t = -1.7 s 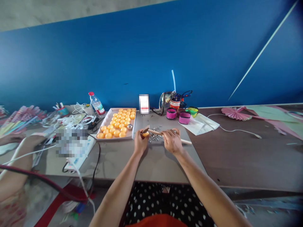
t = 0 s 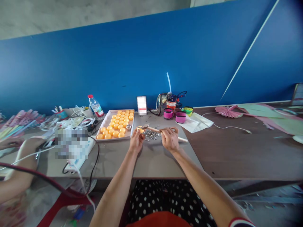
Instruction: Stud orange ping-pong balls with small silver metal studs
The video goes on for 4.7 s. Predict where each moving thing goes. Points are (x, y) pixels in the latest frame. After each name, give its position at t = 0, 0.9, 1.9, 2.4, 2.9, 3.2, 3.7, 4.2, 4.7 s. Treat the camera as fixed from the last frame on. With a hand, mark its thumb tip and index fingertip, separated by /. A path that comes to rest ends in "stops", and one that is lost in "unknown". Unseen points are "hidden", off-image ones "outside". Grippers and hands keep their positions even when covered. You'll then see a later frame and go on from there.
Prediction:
orange ping-pong ball with silver studs: (141, 131) (140, 130) (144, 131) (145, 131) (145, 132) (146, 133) (148, 135) (148, 133) (151, 131)
hammer with wooden handle: (166, 132) (176, 130) (185, 137) stops
left hand: (140, 129)/(141, 128) (137, 128)/(140, 129) (143, 131)/(143, 127) (144, 132)/(143, 127) (147, 133)/(144, 130) (147, 133)/(145, 131) (151, 135)/(149, 132) (153, 133)/(150, 128) (157, 132)/(155, 129)
right hand: (163, 133)/(160, 132) (172, 128)/(170, 125) (163, 134)/(162, 134) (161, 138)/(160, 140) (160, 135)/(157, 137) (161, 134)/(157, 135) (158, 133)/(154, 132) (152, 127)/(151, 127) (155, 126)/(155, 126)

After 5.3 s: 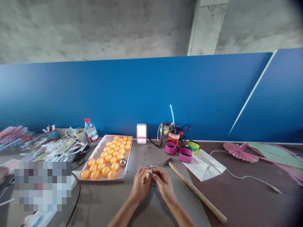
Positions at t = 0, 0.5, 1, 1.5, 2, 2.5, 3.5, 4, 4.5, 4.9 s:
orange ping-pong ball with silver studs: (147, 176) (149, 179) (149, 172) (149, 171) (149, 170) stops
left hand: (153, 177)/(155, 176) (154, 179)/(155, 179) (147, 171)/(149, 163) (147, 169)/(150, 165) (148, 171)/(149, 163) (148, 171)/(150, 163) (148, 170)/(150, 163) (149, 172)/(150, 164) stops
right hand: (153, 174)/(152, 173) (152, 176)/(155, 181) (157, 172)/(159, 176) (156, 173)/(156, 175) stops

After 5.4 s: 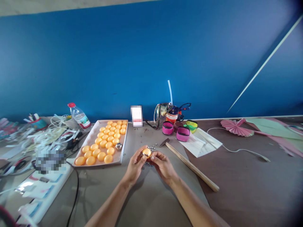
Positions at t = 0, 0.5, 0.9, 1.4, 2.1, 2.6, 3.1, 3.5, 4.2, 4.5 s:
orange ping-pong ball with silver studs: (147, 153) (147, 153) (147, 153) (147, 153) (146, 154) (147, 154) (140, 151) (139, 151) (142, 152) (142, 152)
left hand: (145, 156)/(146, 147) (146, 157)/(146, 147) (146, 157)/(146, 147) (145, 157)/(146, 147) (147, 157)/(147, 148) (148, 157)/(148, 149) (142, 152)/(141, 146) stops
right hand: (151, 157)/(152, 158) (151, 157)/(152, 158) (151, 157)/(152, 159) (152, 157)/(152, 159) (151, 157)/(152, 159) (151, 156)/(152, 159) (156, 151)/(158, 154) (162, 157)/(159, 159) (158, 155)/(156, 155) (154, 152)/(156, 154)

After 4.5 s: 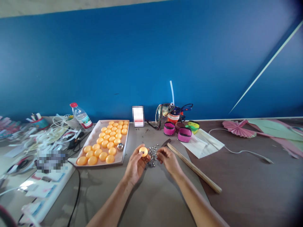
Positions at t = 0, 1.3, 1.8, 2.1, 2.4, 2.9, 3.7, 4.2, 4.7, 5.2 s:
left hand: (142, 152)/(143, 146) (147, 155)/(147, 150) (148, 156)/(148, 150) stops

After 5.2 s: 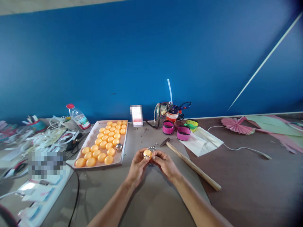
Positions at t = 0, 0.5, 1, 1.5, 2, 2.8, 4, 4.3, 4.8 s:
left hand: (148, 157)/(147, 151) (148, 157)/(147, 151) (148, 157)/(148, 151) (149, 157)/(148, 152) (150, 160)/(148, 153) (143, 154)/(144, 147) (141, 152)/(142, 146) stops
right hand: (152, 157)/(154, 158) (152, 157)/(154, 159) (152, 157)/(154, 159) (151, 157)/(153, 160) (151, 157)/(155, 158) (158, 157)/(154, 153) (159, 155)/(156, 157) stops

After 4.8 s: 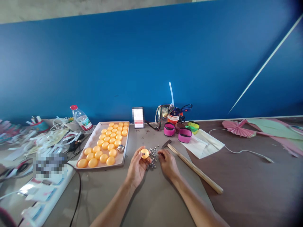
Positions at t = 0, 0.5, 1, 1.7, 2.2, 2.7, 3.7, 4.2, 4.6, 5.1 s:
orange ping-pong ball with silver studs: (144, 153) (146, 153) (147, 154) (148, 155) (149, 155) (149, 155) (150, 156) (146, 152) (143, 152) (143, 151)
small silver metal stud: hidden (157, 153) (155, 155) (154, 155) (153, 157) (153, 158) (152, 160) outside stops
left hand: (142, 152)/(144, 147) (143, 153)/(145, 147) (145, 154)/(146, 148) (147, 155)/(148, 151) (148, 156)/(149, 151) (148, 156)/(149, 152) (150, 158)/(150, 153) (145, 152)/(145, 149) (142, 150)/(143, 148) (141, 150)/(142, 148)
right hand: (161, 155)/(158, 155) (157, 154)/(156, 154) (157, 155)/(157, 156) (155, 156)/(156, 158) (154, 157)/(155, 158) (154, 157)/(155, 159) (152, 161)/(157, 160) (157, 154)/(158, 151) (161, 153)/(161, 147) (166, 157)/(164, 154)

